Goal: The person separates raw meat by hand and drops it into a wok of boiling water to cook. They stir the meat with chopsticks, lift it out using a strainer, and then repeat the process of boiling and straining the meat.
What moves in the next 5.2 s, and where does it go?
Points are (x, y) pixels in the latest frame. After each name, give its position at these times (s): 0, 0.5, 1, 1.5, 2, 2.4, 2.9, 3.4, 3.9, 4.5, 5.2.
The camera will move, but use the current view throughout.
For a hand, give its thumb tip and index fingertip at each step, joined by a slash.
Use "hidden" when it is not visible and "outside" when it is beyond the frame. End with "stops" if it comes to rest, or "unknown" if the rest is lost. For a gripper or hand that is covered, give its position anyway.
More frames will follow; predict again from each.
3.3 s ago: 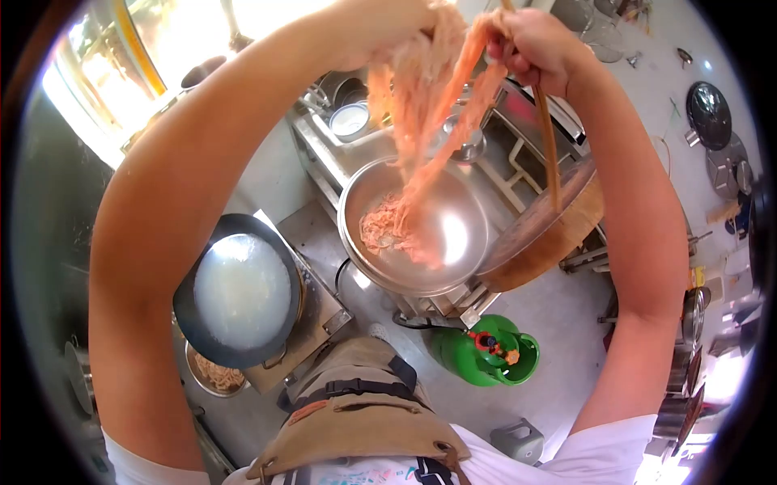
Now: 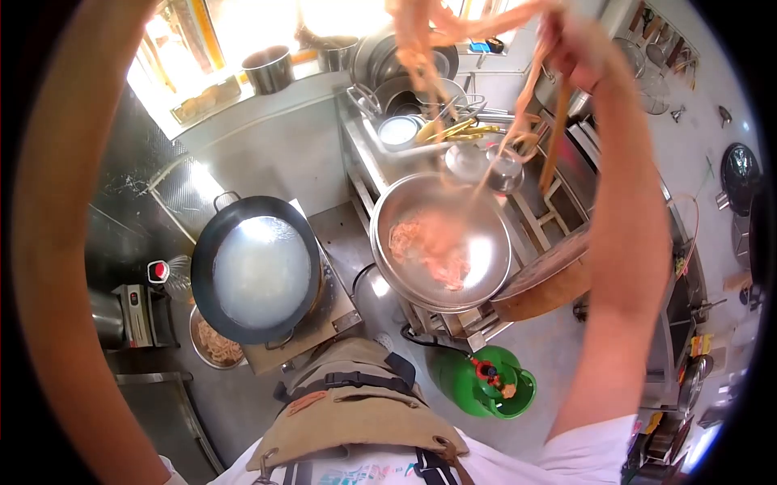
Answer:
pair of long wooden chopsticks: hidden outside (279, 180) (238, 254) (247, 271) (290, 258) (285, 310) (253, 240) (242, 252) hidden hidden
bunch of long pink meat strips: hidden (337, 39) (225, 177) (194, 238) (220, 259) (246, 257) (232, 270) (223, 280) (223, 280) (236, 286) (208, 280)

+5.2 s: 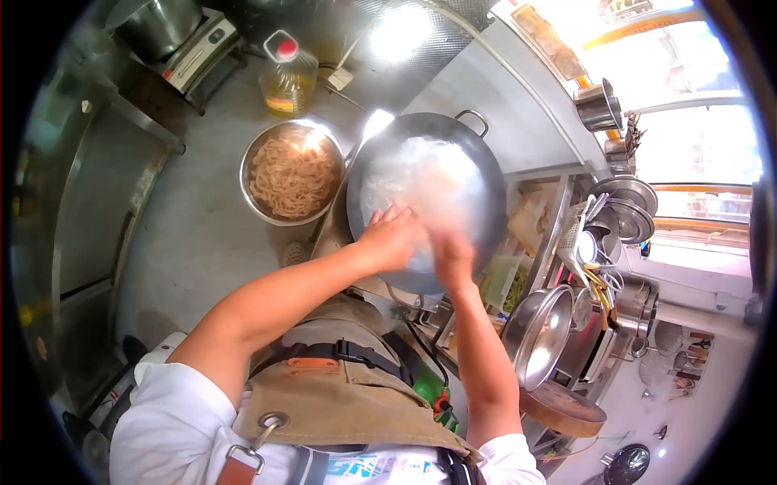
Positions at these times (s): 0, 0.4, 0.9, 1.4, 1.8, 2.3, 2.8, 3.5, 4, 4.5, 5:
pair of long wooden chopsticks: hidden hidden hidden hidden hidden hidden (511, 250) (507, 239) (506, 234) (504, 229) (502, 224)
bunch of long pink meat strips: (435, 200) (442, 215) (448, 209) (442, 202) (435, 213) (439, 216) (440, 233) (441, 234) (440, 228) (439, 230) (436, 232)
left hand: (409, 248)/(420, 219) (403, 252)/(405, 223) (416, 269)/(414, 240) (416, 276)/(416, 247) (415, 272)/(407, 266) (425, 274)/(414, 267) (425, 277)/(418, 266) (417, 278)/(411, 267) (420, 282)/(414, 269) (420, 286)/(414, 273) (415, 289)/(408, 277)
right hand: (445, 229)/(446, 230) (470, 234)/(469, 234) (452, 233)/(455, 237) (456, 239)/(458, 240) (477, 214)/(473, 223) (492, 255)/(485, 267) (506, 235)/(498, 245) (512, 222)/(504, 235) (471, 260)/(474, 264) (467, 261)/(469, 268) (510, 208)/(502, 218)

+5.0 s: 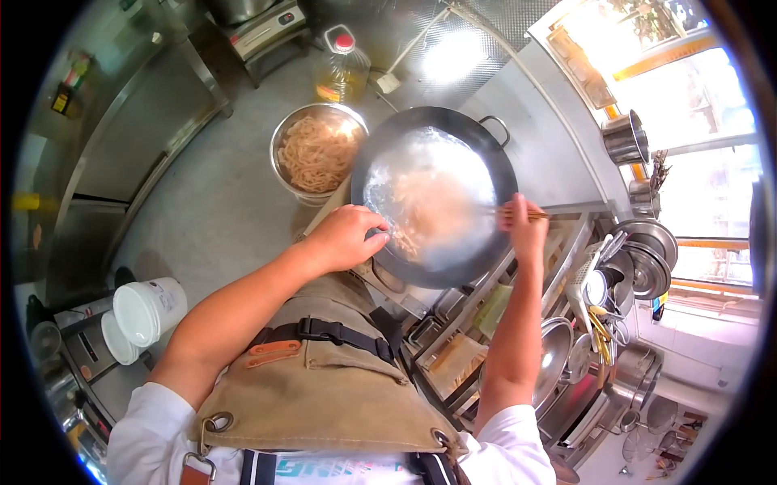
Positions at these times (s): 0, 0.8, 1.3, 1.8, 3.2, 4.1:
pair of long wooden chopsticks: (500, 212) (481, 190) (481, 198) hidden (501, 212) hidden
bunch of long pink meat strips: (430, 206) (439, 203) (437, 198) (426, 183) (439, 203) (436, 201)
right hand: (511, 196)/(501, 207) (490, 191)/(490, 194) (494, 206)/(492, 209) (483, 191)/(471, 195) (509, 189)/(502, 201) (471, 233)/(472, 230)

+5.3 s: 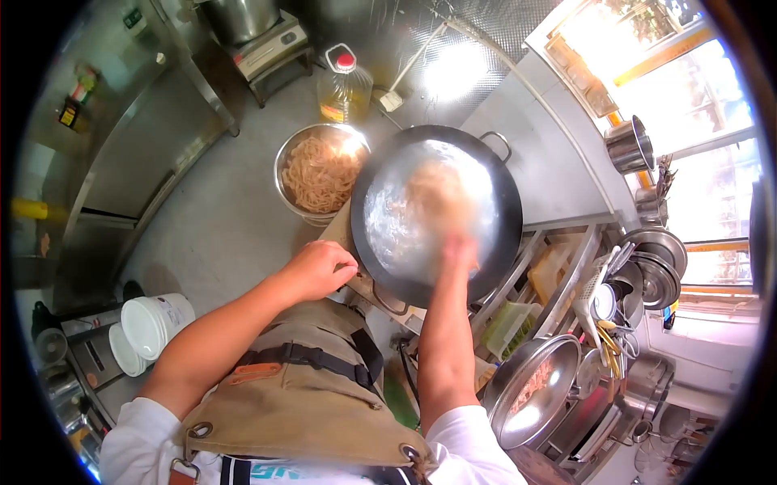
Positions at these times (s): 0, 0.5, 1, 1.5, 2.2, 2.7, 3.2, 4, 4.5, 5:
pair of long wooden chopsticks: hidden (487, 199) (559, 193) (721, 144) (711, 187) (719, 135) outside hidden hidden hidden
bunch of long pink meat strips: (439, 196) (452, 176) (511, 152) (629, 82) (617, 125) (619, 80) outside (313, 162) (320, 164) (319, 164)
left hand: (354, 271)/(352, 269) (351, 268)/(350, 264) (348, 262)/(347, 256) (265, 258)/(264, 256) (186, 274)/(187, 275) (188, 257)/(187, 260) (174, 265)/(173, 270) (171, 329)/(173, 331) (182, 340)/(183, 343) (187, 300)/(188, 303)
right hand: (476, 238)/(464, 233) (507, 231)/(499, 227) (579, 229)/(571, 226) (715, 200)/(716, 177) (700, 260)/(704, 232) (718, 228)/(719, 191) (587, 9)/outside (326, 139)/(322, 147) (294, 172)/(299, 169) (296, 164)/(302, 160)

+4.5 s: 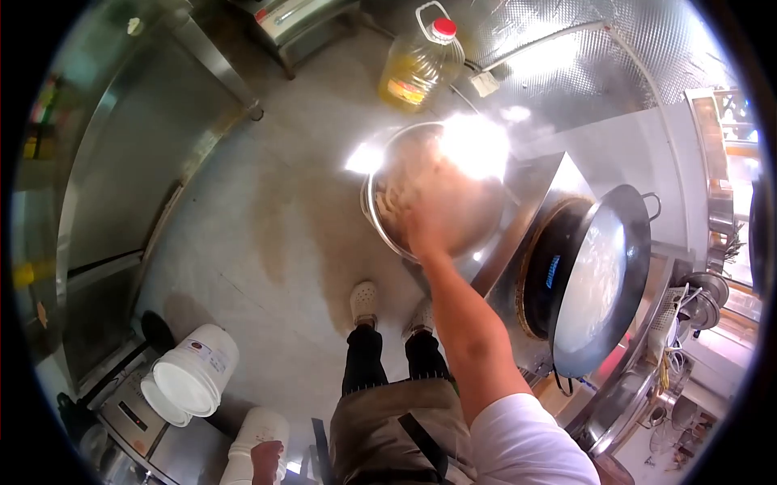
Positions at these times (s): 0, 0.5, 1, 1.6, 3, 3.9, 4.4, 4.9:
pair of long wooden chopsticks: hidden hidden (499, 311) (629, 355) (725, 271) (641, 335) (640, 271) (666, 264)
left hand: (280, 448)/(281, 448) (283, 417)/(284, 417) (301, 388)/(300, 385) (363, 435)/(357, 429) (290, 401)/(290, 398) (283, 406)/(283, 403) (306, 437)/(305, 433) (298, 419)/(297, 417)
right hand: (413, 211)/(416, 203) (425, 205)/(431, 195) (502, 330)/(498, 328) (639, 354)/(633, 354) (735, 315)/(730, 321) (661, 336)/(656, 325) (653, 295)/(643, 289) (675, 305)/(672, 301)

